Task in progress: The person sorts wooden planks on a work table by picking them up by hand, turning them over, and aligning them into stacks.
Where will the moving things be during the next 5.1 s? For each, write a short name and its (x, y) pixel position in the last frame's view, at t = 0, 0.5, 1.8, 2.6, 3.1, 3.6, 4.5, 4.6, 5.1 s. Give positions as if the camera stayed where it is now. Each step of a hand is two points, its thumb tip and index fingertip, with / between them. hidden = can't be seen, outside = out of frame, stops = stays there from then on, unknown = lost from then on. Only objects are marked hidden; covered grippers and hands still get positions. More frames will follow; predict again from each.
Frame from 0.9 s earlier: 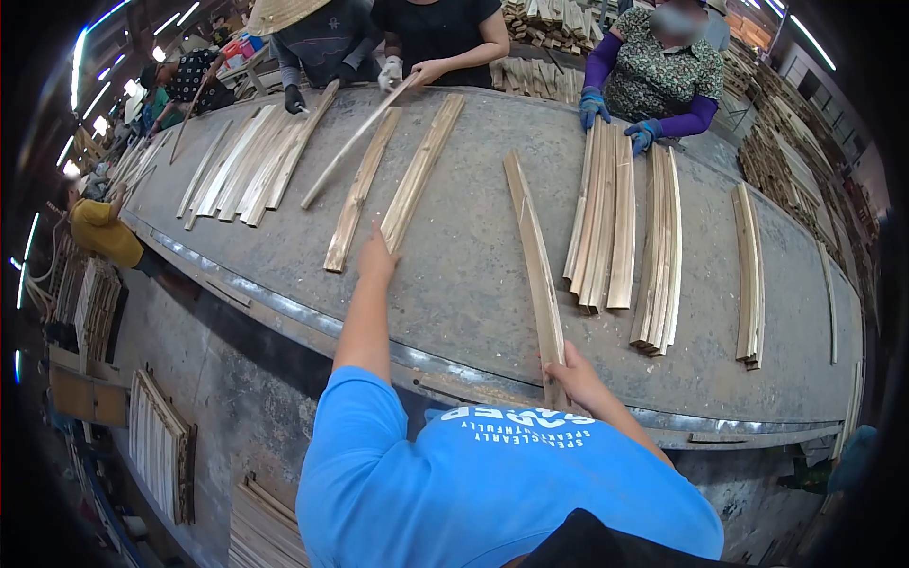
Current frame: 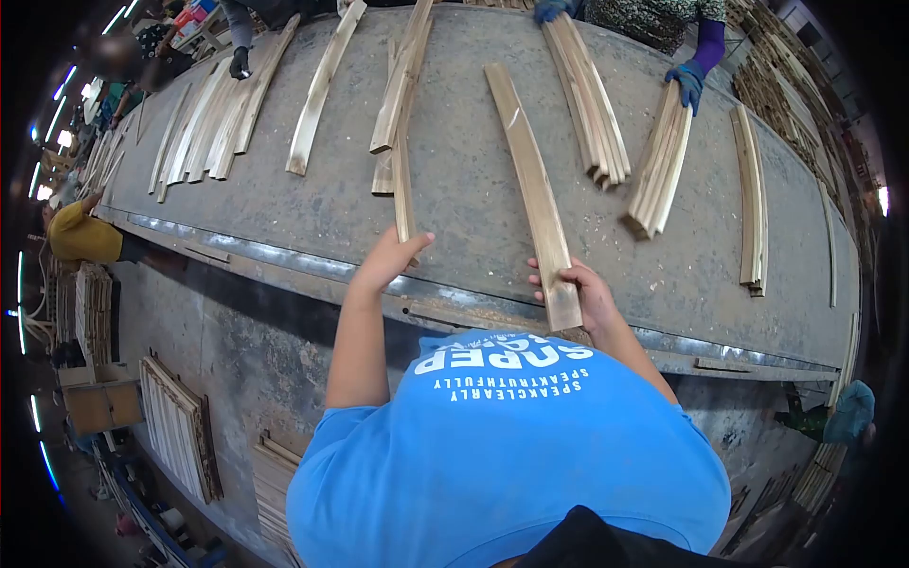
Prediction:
curved brownish wooden plank: (537, 196) (536, 194) (538, 167) (521, 169) stops
pale wooden plank: (402, 163) (422, 179) (425, 110) (336, 328) (315, 184) (428, 154) (428, 171) (425, 172) (306, 219)
knotted tan wooden plank: (389, 153) (389, 153) (389, 153) (389, 153) (389, 153) (314, 100) (274, 181) (268, 189) (199, 227)
left hand: (428, 231)/(420, 234) (453, 283)/(444, 265) (405, 207)/(387, 185) (280, 438)/(259, 418) (288, 331)/(253, 305) (345, 177)/(333, 155) (313, 238)/(310, 219) (310, 253)/(307, 228) (235, 313)/(238, 261)
right hand: (561, 273)/(545, 254) (559, 265)/(551, 250) (571, 280)/(578, 248) (404, 258)/(391, 246) (417, 274)/(426, 250) (468, 241)/(492, 237) (470, 238)/(494, 233) (468, 238)/(494, 228) (400, 202)/(360, 146)

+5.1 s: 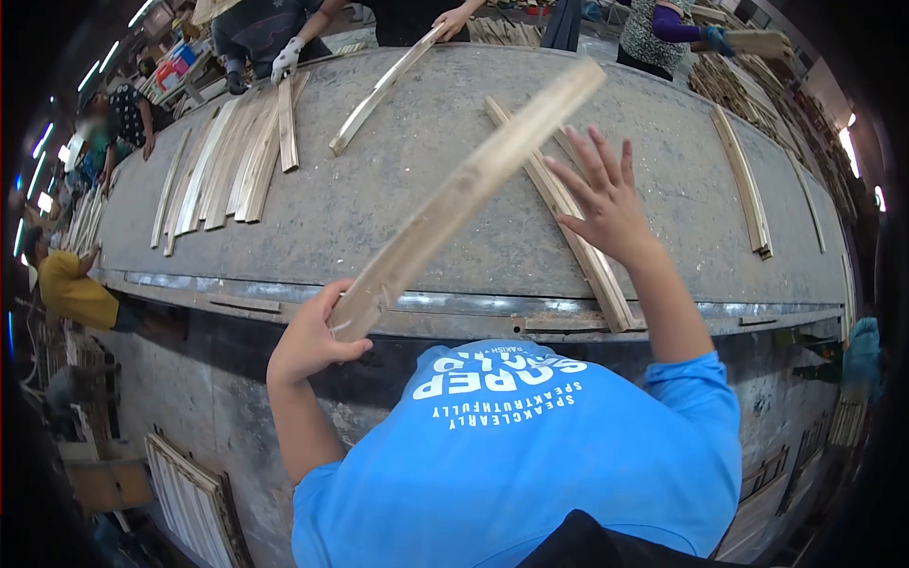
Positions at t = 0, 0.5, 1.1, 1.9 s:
knotted tan wooden plank: (462, 192) (484, 213) (524, 167) (524, 170)
left hand: (373, 348)/(362, 286) (230, 293)/(203, 272) (354, 344)/(341, 315) (420, 426)/(424, 405)
right hand: (564, 205)/(558, 149) (543, 282)/(556, 252) (538, 217)/(547, 206) (557, 240)/(575, 191)

